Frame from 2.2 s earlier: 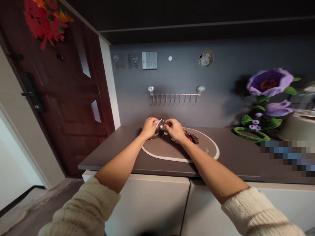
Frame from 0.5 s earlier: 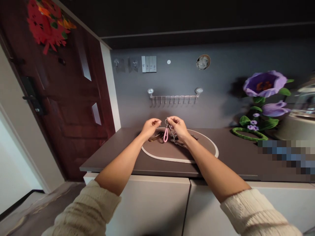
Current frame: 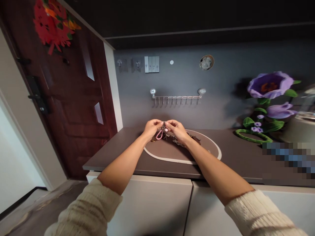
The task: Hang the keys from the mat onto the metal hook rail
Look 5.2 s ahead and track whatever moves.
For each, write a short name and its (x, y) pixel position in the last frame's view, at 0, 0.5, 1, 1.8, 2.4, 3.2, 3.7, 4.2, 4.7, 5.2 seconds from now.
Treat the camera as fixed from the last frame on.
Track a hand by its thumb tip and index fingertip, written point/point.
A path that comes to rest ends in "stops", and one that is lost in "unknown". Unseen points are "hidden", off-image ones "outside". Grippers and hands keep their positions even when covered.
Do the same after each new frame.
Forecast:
keyring with pink loop strap: (161, 132) (161, 131) (157, 113) (151, 112) stops
left hand: (164, 122)/(163, 123) (163, 121)/(163, 123) (148, 120)/(150, 121) (146, 121)/(149, 121) (149, 122)/(151, 122) (161, 131)/(161, 132) (159, 134)/(161, 135) (159, 132)/(160, 134) (158, 125)/(161, 126) (159, 122)/(162, 120)
right hand: (165, 123)/(166, 124) (165, 123)/(166, 125) (161, 105)/(162, 107) (157, 105)/(156, 106) (160, 109)/(160, 108) (170, 128)/(168, 128) (170, 129)/(167, 128) (170, 130)/(167, 129) (170, 130)/(167, 129) (165, 126)/(166, 125)

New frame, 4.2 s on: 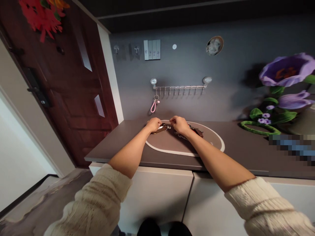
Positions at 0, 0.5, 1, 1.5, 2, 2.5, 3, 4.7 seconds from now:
small dark key on ring: hidden (164, 120) (165, 115) (166, 115) (169, 117) (168, 119) (168, 117) (161, 100)
left hand: (161, 125)/(162, 126) (159, 118)/(163, 118) (161, 114)/(163, 112) (161, 115)/(163, 112) (163, 118)/(165, 118) (166, 115)/(167, 116) (166, 113)/(167, 113) (155, 113)/(157, 114)
right hand: (172, 122)/(169, 121) (172, 122)/(169, 121) (167, 119)/(168, 118) (171, 115)/(169, 116) (173, 113)/(170, 114) (170, 115)/(169, 115) (169, 113)/(169, 114) (165, 99)/(165, 100)

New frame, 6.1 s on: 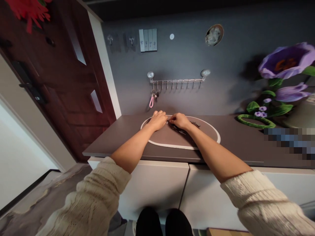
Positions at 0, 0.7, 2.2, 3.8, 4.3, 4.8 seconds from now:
keys with brown fob: hidden (160, 124) (163, 117) (161, 98) stops
left hand: (166, 121)/(166, 122) (165, 117)/(165, 118) (165, 107)/(164, 108) (154, 106)/(156, 109) (156, 108)/(157, 109) (167, 116)/(169, 116)
right hand: (171, 122)/(170, 122) (170, 121)/(169, 121) (170, 106)/(170, 109) (166, 91)/(165, 93) (169, 95)/(169, 97) (178, 111)/(178, 111)

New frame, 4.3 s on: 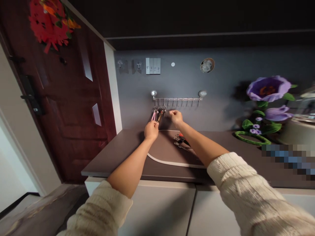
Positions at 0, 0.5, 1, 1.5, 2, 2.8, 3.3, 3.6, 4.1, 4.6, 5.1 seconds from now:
silver key on thin ring: hidden (176, 143) (176, 143) (172, 139) (172, 134) (175, 134) (176, 131) (177, 126) (171, 111) (168, 111) (168, 111)
left hand: (157, 123)/(159, 125) (169, 131)/(171, 131) (172, 139)/(175, 138) (169, 136)/(171, 137) (170, 133)/(171, 132) (174, 131)/(172, 130) (175, 130)/(174, 129) (169, 127)/(170, 128) (165, 126)/(166, 128) stops
right hand: (170, 112)/(169, 113) (179, 127)/(179, 127) (180, 135)/(178, 134) (180, 135)/(178, 135) (178, 136)/(176, 136) (175, 132)/(175, 133) (177, 130)/(178, 131) (178, 124)/(179, 126) (173, 109)/(174, 108) (171, 106)/(170, 106) (170, 109)/(170, 109)

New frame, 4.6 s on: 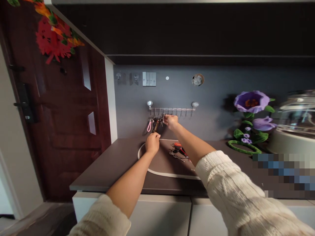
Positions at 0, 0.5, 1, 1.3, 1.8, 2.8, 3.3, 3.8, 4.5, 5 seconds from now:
small bunch of silver keys: (173, 153) (173, 153) (173, 153) (173, 153) (173, 153) (167, 145) (169, 145) (173, 143) (171, 121) (168, 120)
left hand: (159, 135)/(160, 137) (159, 135)/(160, 137) (160, 138)/(162, 139) (166, 143)/(168, 143) (171, 153)/(173, 154) (166, 140)/(166, 140) (168, 139)/(166, 139) (173, 137)/(171, 138) (167, 139)/(168, 141) (166, 139)/(168, 141)
right hand: (165, 116)/(165, 115) (165, 118)/(165, 118) (168, 121)/(168, 120) (172, 130)/(171, 131) (175, 144)/(173, 144) (170, 142)/(170, 143) (169, 142)/(170, 143) (174, 137)/(174, 139) (172, 115)/(173, 117) (169, 114)/(169, 116)

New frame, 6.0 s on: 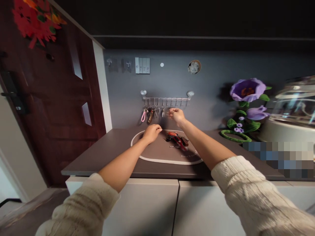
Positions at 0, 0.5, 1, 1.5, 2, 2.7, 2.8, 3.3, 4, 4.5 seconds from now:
keys with black plastic head: (168, 140) (168, 140) (168, 140) (167, 135) (162, 132) (163, 131) (163, 131) (164, 131) (167, 133) (171, 118)
left hand: (161, 129)/(162, 131) (167, 137)/(168, 137) (168, 139)/(170, 140) (166, 132)/(166, 136) (162, 127)/(162, 132) (164, 127)/(163, 131) (164, 126)/(163, 130) (164, 126)/(163, 131) (165, 130)/(165, 134) (163, 132)/(164, 134)
right hand: (170, 112)/(170, 111) (173, 126)/(172, 125) (171, 132)/(170, 133) (169, 133)/(168, 132) (166, 133)/(166, 132) (166, 133)/(166, 132) (166, 132)/(166, 132) (167, 131)/(165, 131) (170, 127)/(168, 128) (171, 114)/(172, 115)

